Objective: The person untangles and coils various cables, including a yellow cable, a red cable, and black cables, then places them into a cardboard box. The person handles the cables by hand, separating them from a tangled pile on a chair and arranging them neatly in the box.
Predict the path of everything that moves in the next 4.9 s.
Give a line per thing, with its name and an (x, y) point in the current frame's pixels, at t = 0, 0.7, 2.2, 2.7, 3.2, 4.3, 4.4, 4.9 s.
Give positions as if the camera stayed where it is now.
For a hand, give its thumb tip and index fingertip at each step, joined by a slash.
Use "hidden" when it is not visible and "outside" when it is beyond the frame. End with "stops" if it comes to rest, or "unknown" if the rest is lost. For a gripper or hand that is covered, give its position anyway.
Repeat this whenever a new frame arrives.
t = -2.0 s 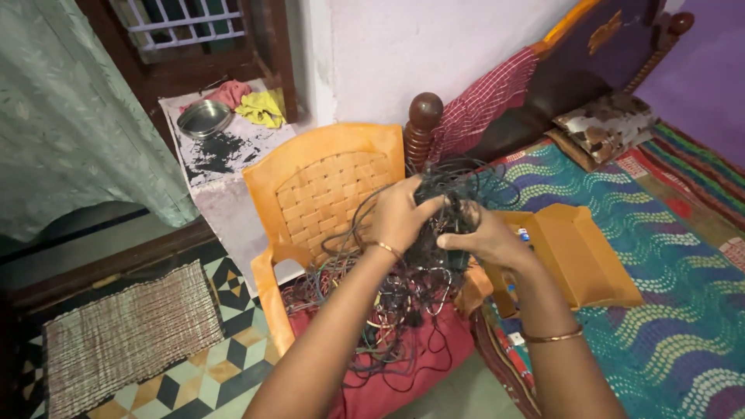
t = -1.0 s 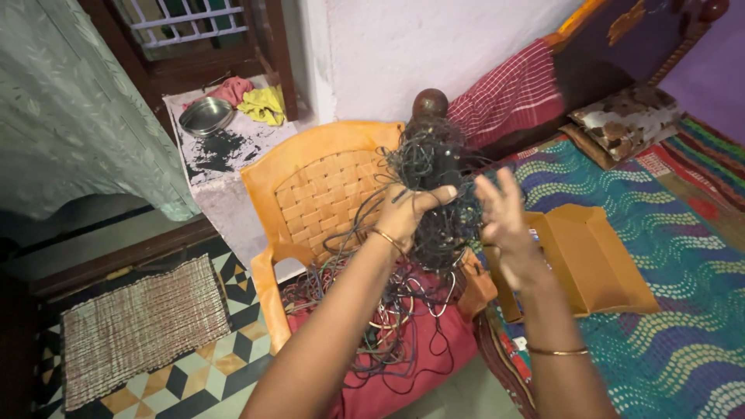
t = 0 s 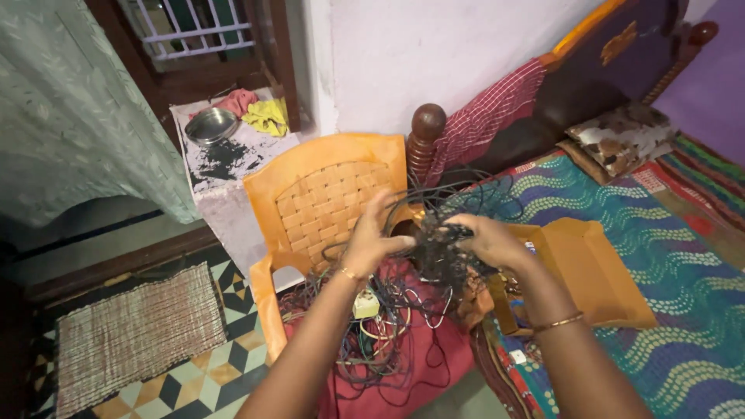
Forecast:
bundle of black string lights: (442, 247) (436, 246) (463, 224) (417, 213) (465, 228) (428, 201) (434, 203) (435, 239)
left hand: (410, 246)/(386, 193) (447, 217)/(452, 197) (471, 244)/(470, 225) (432, 191)/(433, 190) (424, 271)/(422, 279) (447, 214)/(443, 199) (448, 216)/(446, 203) (446, 238)/(439, 227)
right hand: (460, 242)/(447, 222) (448, 242)/(460, 190) (513, 240)/(496, 186) (437, 266)/(443, 226) (497, 235)/(493, 223) (499, 261)/(468, 273) (469, 285)/(428, 291) (466, 247)/(455, 233)

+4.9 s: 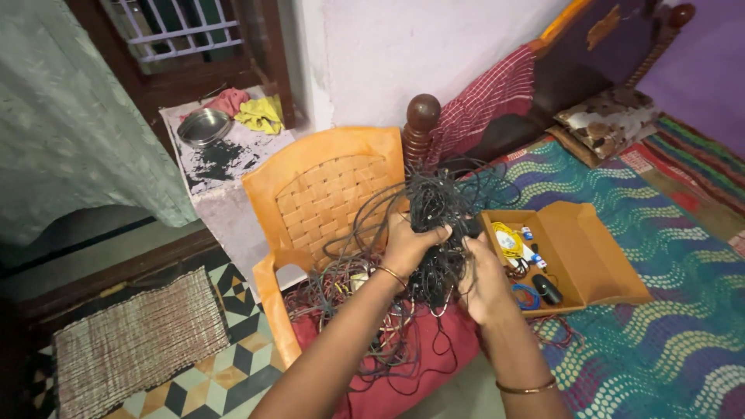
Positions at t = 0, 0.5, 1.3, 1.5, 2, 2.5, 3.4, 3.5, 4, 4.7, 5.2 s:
bundle of black string lights: (438, 233) (470, 252) (583, 328) (583, 317) (550, 283) (536, 299) (527, 294) (524, 292) (533, 296) (524, 290) (520, 293)
left hand: (449, 231)/(441, 222) (464, 253)/(468, 228) (538, 333)/(536, 316) (525, 309)/(527, 296) (513, 315)/(521, 304) (514, 311)/(513, 310) (517, 313)/(520, 305) (516, 315)/(520, 306) (516, 316)/(516, 312) (516, 311)/(518, 303) (515, 312)/(521, 301)
right hand: (469, 239)/(457, 226) (460, 267)/(474, 242) (571, 333)/(592, 324) (574, 322)/(591, 317) (545, 289)/(572, 285) (532, 298)/(548, 290) (515, 313)/(515, 288) (514, 313)/(513, 288) (545, 304)/(537, 286) (513, 325)/(512, 303) (515, 310)/(521, 293)

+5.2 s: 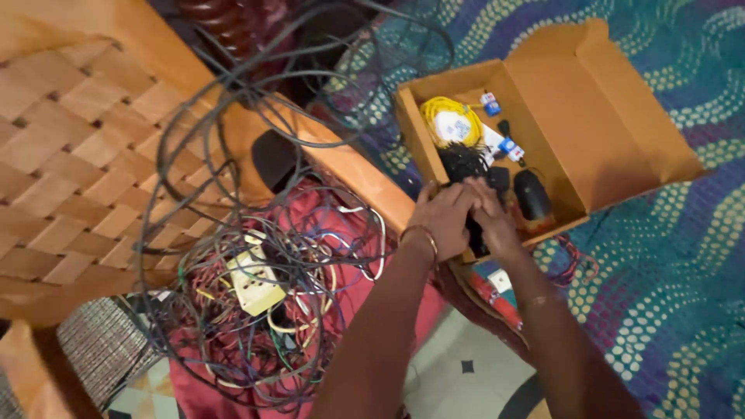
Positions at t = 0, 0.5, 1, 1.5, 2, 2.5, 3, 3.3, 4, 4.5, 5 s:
black power adapter with thin cord: hidden (375, 331) (335, 338) (213, 285) (304, 323) (300, 315) (196, 284) (55, 350) (199, 225) (121, 296) (85, 155)
left hand: (462, 228)/(471, 204) (283, 358)/(280, 344) (234, 375)/(232, 360) (95, 355)/(84, 320) (238, 344)/(243, 333) (258, 346)/(256, 334) (206, 362)/(177, 288) (166, 330)/(215, 324) outside outside (79, 282)/(95, 279)
right hand: (470, 210)/(475, 177) (392, 301)/(400, 287) (339, 302)/(351, 305) (227, 292)/(232, 281) (312, 317)/(316, 308) (308, 297)/(313, 292) outside unknown

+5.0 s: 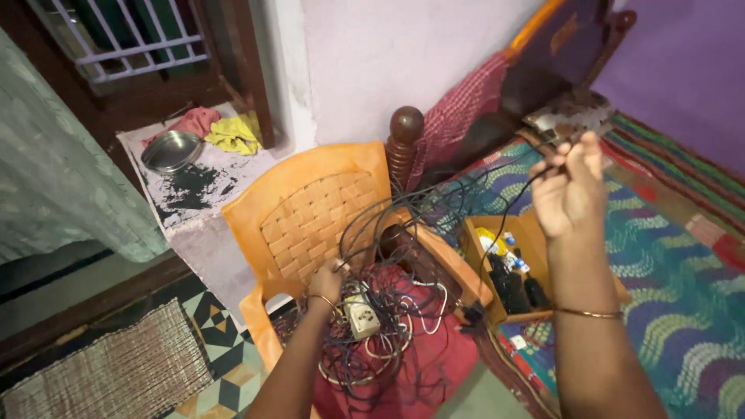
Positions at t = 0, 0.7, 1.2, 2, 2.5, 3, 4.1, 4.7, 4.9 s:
black power adapter with thin cord: (448, 215) (416, 217) (454, 192) (380, 299) (412, 264) (403, 248) (420, 249) (419, 236) (394, 226)
left hand: (343, 265)/(340, 269) (314, 260)/(314, 266) (424, 298)/(407, 263) (394, 275)/(398, 276) (402, 246)/(414, 248) (399, 248)/(386, 241) (418, 258)/(402, 247) (406, 242)/(409, 241) (389, 235)/(385, 245)
right hand: (571, 143)/(580, 137) (533, 160)/(532, 159) (568, 34)/(581, 8) (463, 234)/(457, 213) (433, 257)/(426, 257) (425, 289)/(424, 280) (447, 256)/(447, 252) (441, 247)/(430, 246) (418, 285)/(412, 276)

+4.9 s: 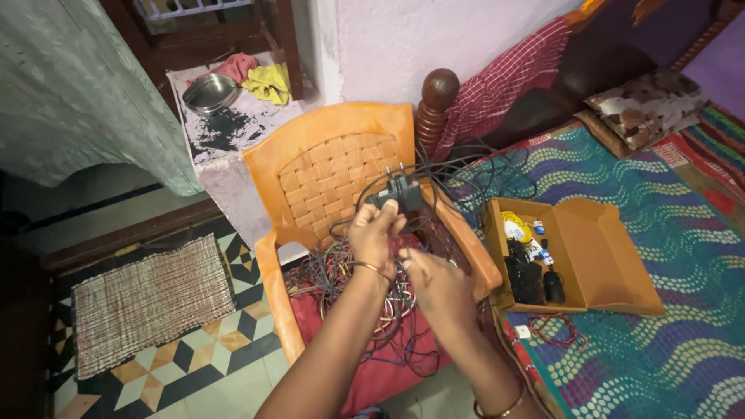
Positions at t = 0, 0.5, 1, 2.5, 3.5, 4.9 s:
black power adapter with thin cord: (400, 196) (452, 238) (412, 201) (454, 251) (376, 199) (450, 240)
left hand: (396, 204)/(391, 214) (437, 239)/(439, 232) (408, 209)/(394, 214) (437, 244)/(444, 237) (369, 205)/(364, 218) (434, 242)/(438, 230)
right hand: (413, 258)/(410, 248) (473, 211)/(467, 215) (427, 260)/(427, 252) (482, 225)/(474, 226) (439, 311)/(440, 320) (478, 210)/(478, 210)

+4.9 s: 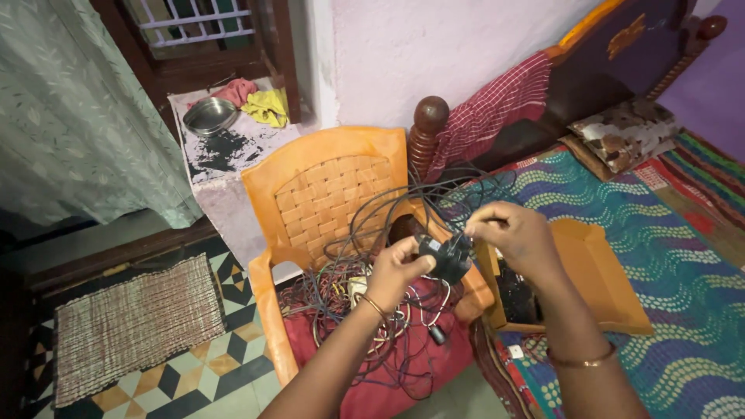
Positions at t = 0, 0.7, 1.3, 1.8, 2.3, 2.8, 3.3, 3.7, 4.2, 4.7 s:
black power adapter with thin cord: (447, 257) (420, 228) (422, 224) (443, 268) (467, 279) (544, 321) (555, 331) (542, 330) (544, 327) (541, 322)
left hand: (432, 259)/(436, 249) (416, 235)/(407, 222) (410, 229)/(414, 225) (431, 268)/(428, 258) (446, 280)/(450, 286) (514, 319)/(513, 310) (504, 342)/(511, 334) (515, 339)/(509, 325) (512, 333)/(517, 324) (449, 321)/(446, 317)
right hand: (474, 229)/(473, 229) (450, 247)/(454, 242) (430, 255)/(434, 259) (469, 243)/(470, 241) (483, 289)/(475, 270) (541, 331)/(540, 331) (547, 333)/(567, 330) (533, 337)/(541, 329) (534, 334)/(548, 329) (454, 355)/(466, 348)

